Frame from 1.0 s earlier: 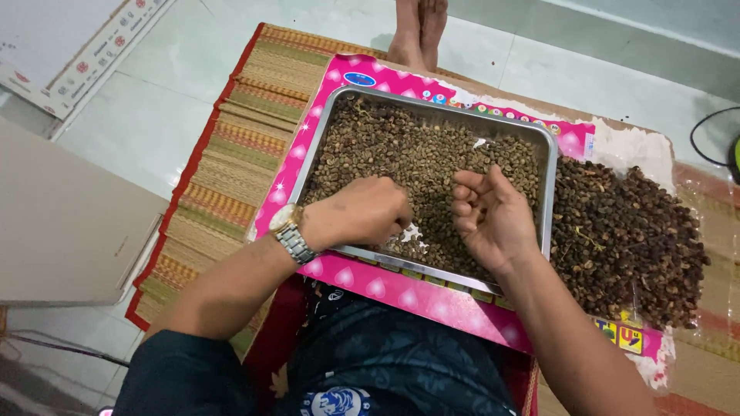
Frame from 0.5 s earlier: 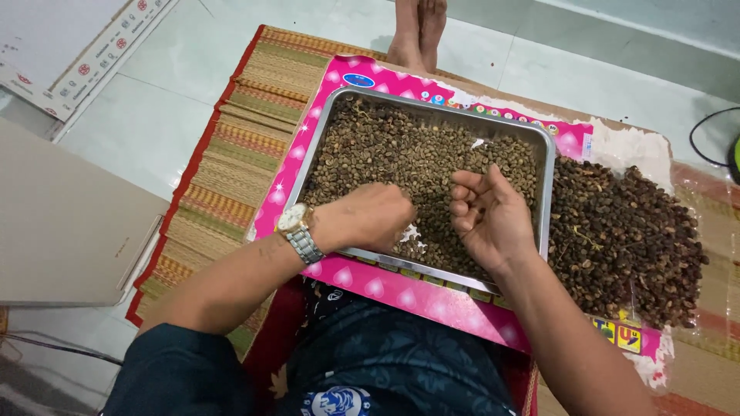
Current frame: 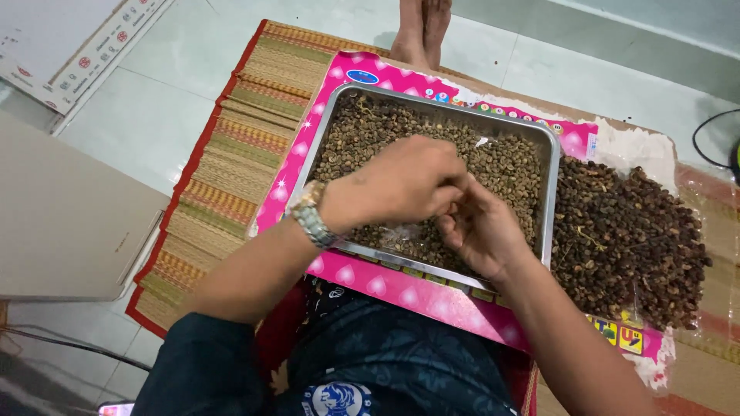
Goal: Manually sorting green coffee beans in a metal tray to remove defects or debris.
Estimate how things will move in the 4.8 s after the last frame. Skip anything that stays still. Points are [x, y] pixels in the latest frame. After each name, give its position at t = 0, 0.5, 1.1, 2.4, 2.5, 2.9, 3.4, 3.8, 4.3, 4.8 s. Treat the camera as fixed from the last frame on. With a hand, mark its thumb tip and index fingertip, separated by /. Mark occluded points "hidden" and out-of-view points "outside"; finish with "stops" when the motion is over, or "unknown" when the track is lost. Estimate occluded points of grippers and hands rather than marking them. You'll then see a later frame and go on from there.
handful of dark defective coffee beans: [465, 220] hidden hidden [491, 202] [492, 202] [491, 201] [491, 202] [492, 201] [471, 207] [514, 198]
left hand: [456, 186]/[453, 190] [401, 242]/[404, 241] [394, 232]/[389, 230] [397, 224]/[400, 226] [395, 219]/[399, 223] [404, 222]/[406, 228] [403, 220]/[408, 228] [401, 214]/[409, 216] [459, 185]/[470, 183] [417, 224]/[412, 228]
right hand: [478, 172]/[445, 186] [437, 240]/[431, 231] [433, 239]/[435, 236] [489, 158]/[488, 184] [489, 158]/[490, 185] [490, 160]/[488, 184] [489, 160]/[488, 186] [493, 160]/[486, 185] [478, 157]/[457, 183] [527, 149]/[512, 179]

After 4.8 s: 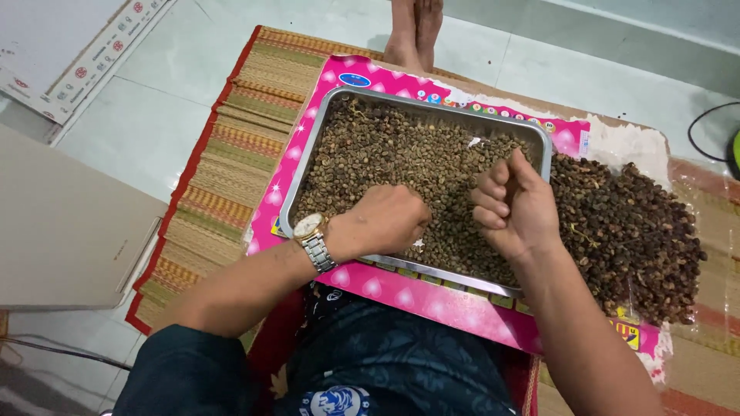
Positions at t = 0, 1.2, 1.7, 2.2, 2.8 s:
handful of dark defective coffee beans: [510, 196] [472, 213] hidden hidden hidden
left hand: [413, 225]/[409, 229] [457, 200]/[456, 198] [377, 204]/[379, 194] [373, 216]/[381, 207] [381, 216]/[385, 220]
right hand: [522, 148]/[508, 178] [484, 163]/[456, 196] [656, 147]/[632, 174] [488, 203]/[485, 198] [437, 214]/[439, 215]

